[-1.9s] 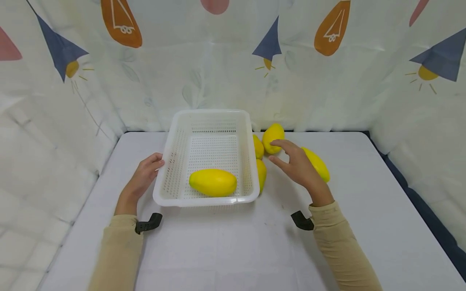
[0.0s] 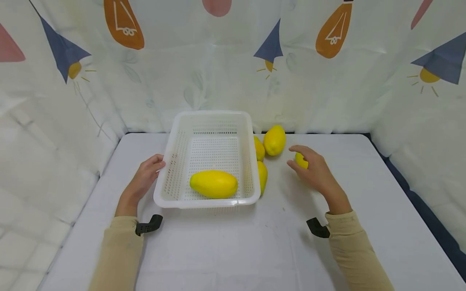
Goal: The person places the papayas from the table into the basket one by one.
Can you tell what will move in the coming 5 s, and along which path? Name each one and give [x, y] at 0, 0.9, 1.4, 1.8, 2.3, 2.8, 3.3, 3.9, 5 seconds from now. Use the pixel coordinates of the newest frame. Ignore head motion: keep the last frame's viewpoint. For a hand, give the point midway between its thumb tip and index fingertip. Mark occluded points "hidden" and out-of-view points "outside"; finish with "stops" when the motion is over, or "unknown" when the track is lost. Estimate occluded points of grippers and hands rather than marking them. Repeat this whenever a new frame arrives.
right hand: [283, 156] [294, 158] [297, 158] [299, 157] [304, 155] [306, 156] [306, 158] [306, 158] [307, 163]

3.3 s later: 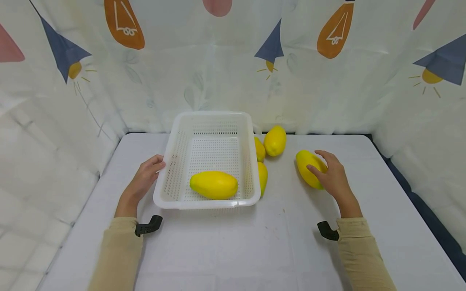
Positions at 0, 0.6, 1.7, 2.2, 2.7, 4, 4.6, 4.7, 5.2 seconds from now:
yellow papaya: [312, 169] [312, 169] [310, 169] [309, 168] [309, 169] [305, 166] [302, 163] [301, 163] [298, 161]
right hand: [306, 159] [307, 159] [308, 164] [307, 165] [306, 164] [302, 160] [299, 158] [298, 158] [294, 157]

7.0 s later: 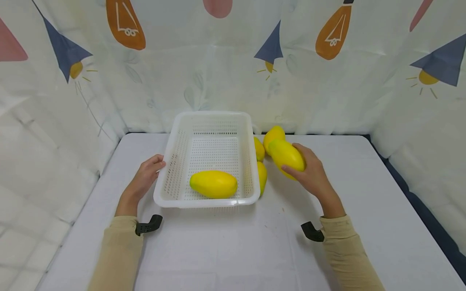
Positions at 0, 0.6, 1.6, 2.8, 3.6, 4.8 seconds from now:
yellow papaya: [287, 158] [283, 156] [275, 154] [265, 153] [259, 153] [244, 153]
right hand: [282, 155] [277, 154] [270, 153] [260, 153] [254, 152] [238, 153]

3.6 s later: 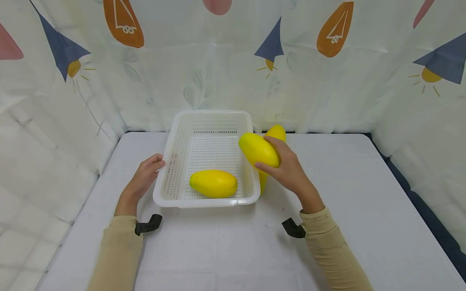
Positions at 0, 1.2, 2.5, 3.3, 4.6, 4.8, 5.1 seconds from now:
yellow papaya: [259, 152] [245, 153] [231, 158] [225, 163] [230, 165] [227, 166] [227, 166]
right hand: [254, 151] [238, 153] [223, 159] [217, 164] [227, 159] [229, 158] [231, 158]

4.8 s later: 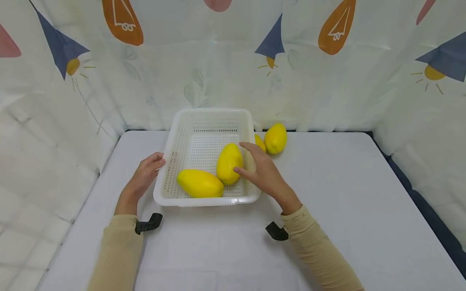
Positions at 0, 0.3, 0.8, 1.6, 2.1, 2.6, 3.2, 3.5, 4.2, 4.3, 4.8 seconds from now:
right hand: [230, 157] [232, 157] [236, 156] [242, 156] [246, 153] [250, 150] [254, 147] [256, 146] [261, 143] stops

